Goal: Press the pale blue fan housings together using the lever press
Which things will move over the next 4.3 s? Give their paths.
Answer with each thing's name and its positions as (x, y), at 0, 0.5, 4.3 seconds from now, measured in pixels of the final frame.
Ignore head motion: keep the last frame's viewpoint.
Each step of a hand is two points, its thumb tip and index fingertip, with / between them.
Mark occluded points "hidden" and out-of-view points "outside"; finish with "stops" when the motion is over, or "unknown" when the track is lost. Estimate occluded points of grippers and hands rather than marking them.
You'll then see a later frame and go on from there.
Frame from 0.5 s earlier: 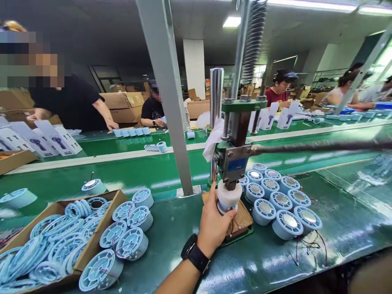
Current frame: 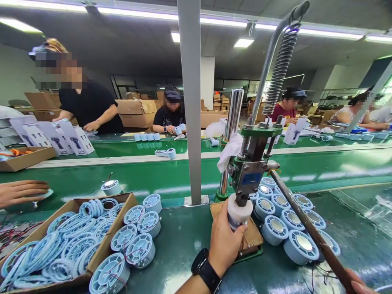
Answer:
pale blue fan housing with metal disc: (237, 221) (233, 219) (225, 290)
press lever with red knob: hidden (302, 116) (280, 108)
left hand: (243, 228)/(233, 200) (239, 225)/(232, 203) (179, 277)/(184, 254)

